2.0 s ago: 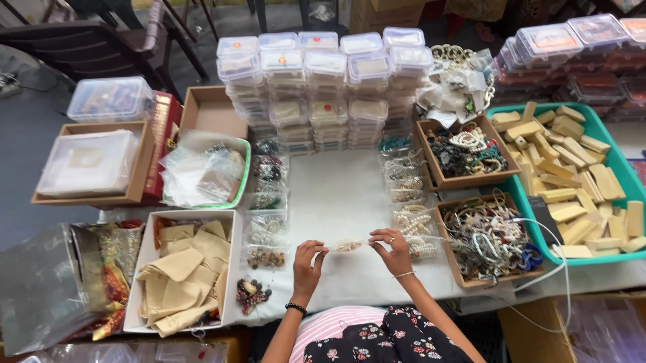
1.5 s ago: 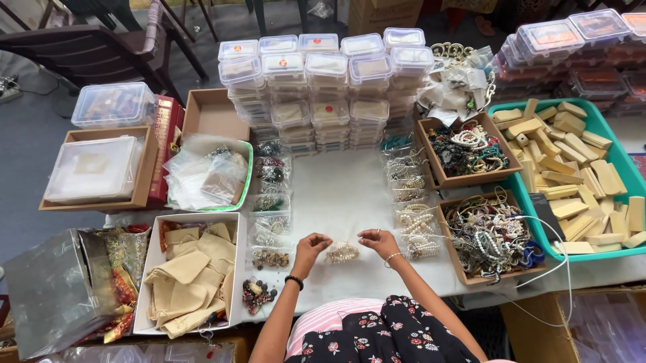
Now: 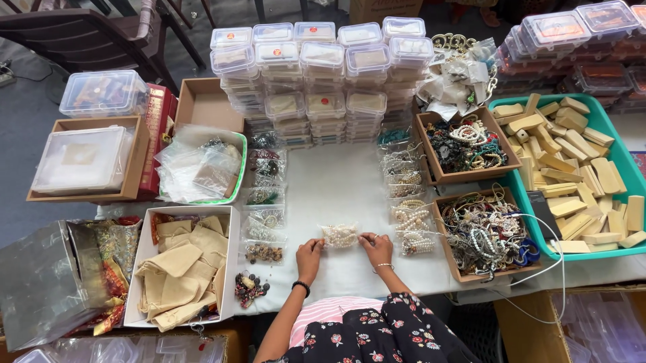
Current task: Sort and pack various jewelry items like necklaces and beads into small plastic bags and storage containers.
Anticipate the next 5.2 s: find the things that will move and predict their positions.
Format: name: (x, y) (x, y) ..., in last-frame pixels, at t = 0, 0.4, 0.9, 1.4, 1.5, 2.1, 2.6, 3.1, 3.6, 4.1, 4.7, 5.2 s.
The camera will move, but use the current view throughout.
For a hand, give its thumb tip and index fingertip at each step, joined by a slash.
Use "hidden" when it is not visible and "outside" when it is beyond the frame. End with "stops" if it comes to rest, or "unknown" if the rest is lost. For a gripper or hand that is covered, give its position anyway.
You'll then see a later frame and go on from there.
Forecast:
small clear bag of pearl beads: (339, 236) (342, 232) (332, 237) (338, 236) (339, 239) (371, 257) (400, 267) (412, 264) (422, 263) (421, 252) stops
left hand: (322, 241)/(323, 243) (324, 235)/(325, 243) (317, 238)/(316, 243) (326, 244)/(316, 233) (329, 242)/(320, 232) (356, 241)/(354, 230) (394, 258)/(390, 253) (417, 268)/(413, 254) (440, 251)/(415, 236) unknown
right hand: (359, 239)/(361, 235) (358, 229)/(364, 221) (347, 239)/(338, 225) (350, 245)/(345, 229) (352, 246)/(348, 231) (385, 261)/(377, 253) (418, 272)/(406, 254) (437, 270)/(424, 250) (436, 269)/(427, 247) (389, 255)/(385, 239) (338, 261)/(331, 240) (333, 257)/(327, 238)

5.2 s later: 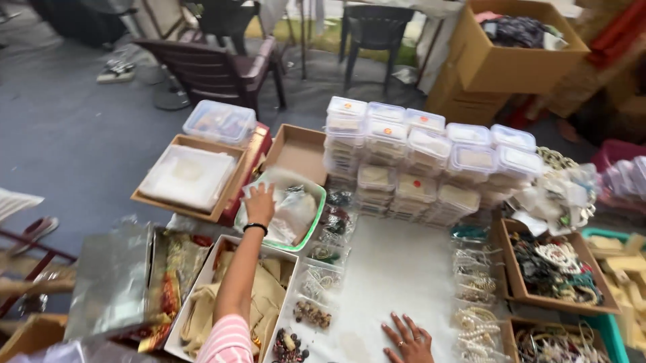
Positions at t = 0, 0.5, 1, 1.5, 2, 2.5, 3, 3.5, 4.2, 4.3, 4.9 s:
empty clear plastic bag: (271, 197) (270, 191) (293, 196) (390, 295) (395, 292) (409, 281) (418, 277) (417, 290) (438, 293) (436, 294) (443, 289)
left hand: (275, 202)/(273, 183) (263, 193)/(258, 196) (302, 221)/(301, 219) (398, 335)/(401, 321) (412, 316)/(408, 310) (427, 298)/(423, 295) (430, 303)/(432, 293) (435, 319)/(437, 310) (420, 296)/(390, 282) (402, 285)/(398, 279) (433, 302)/(438, 306)
right hand: (384, 348)/(385, 324) (386, 347)/(383, 322) (382, 336)/(386, 318) (411, 319)/(403, 315) (411, 302)/(414, 303) (427, 299)/(436, 294) (404, 309)/(405, 289) (400, 315)/(400, 293) (456, 294)/(440, 276) (458, 296)/(441, 279) (468, 294)/(448, 273)

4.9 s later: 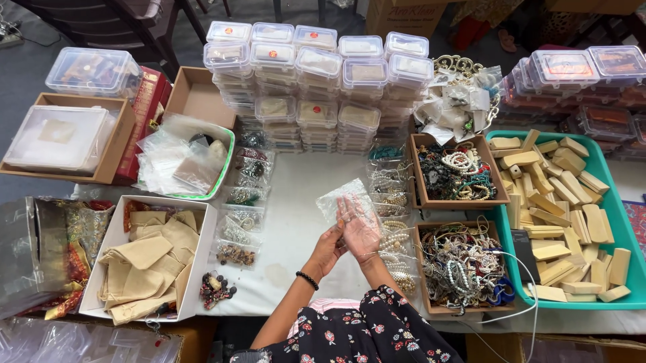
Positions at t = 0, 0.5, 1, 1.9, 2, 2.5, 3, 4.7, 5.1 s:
empty clear plastic bag: (349, 209) (361, 209) (364, 212) (327, 218) (325, 218) (334, 229) (332, 239) (313, 239) (315, 245)
left hand: (340, 222)/(349, 226) (346, 233)/(344, 235) (352, 236)/(357, 245) (223, 282)/(221, 283) (157, 293)/(155, 289) (76, 340)/(40, 330) outside (330, 244)/(318, 223) (331, 254)/(323, 233)
right hand: (371, 209)/(352, 193) (382, 207)/(370, 193) (385, 211)/(368, 197) (316, 231)/(314, 212) (314, 231)/(311, 213) (318, 235)/(322, 227) (320, 258)/(321, 240) (401, 249)/(399, 239) (461, 170)/(453, 159)

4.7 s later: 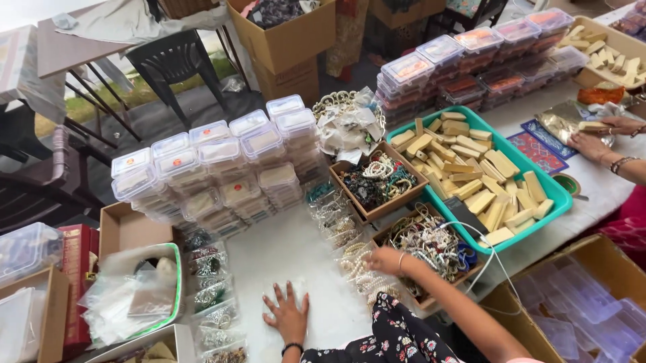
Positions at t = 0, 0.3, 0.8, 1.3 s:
right hand: (367, 267)/(363, 260) (380, 177)/(370, 171) (388, 178)/(376, 170) (388, 172)/(374, 160)

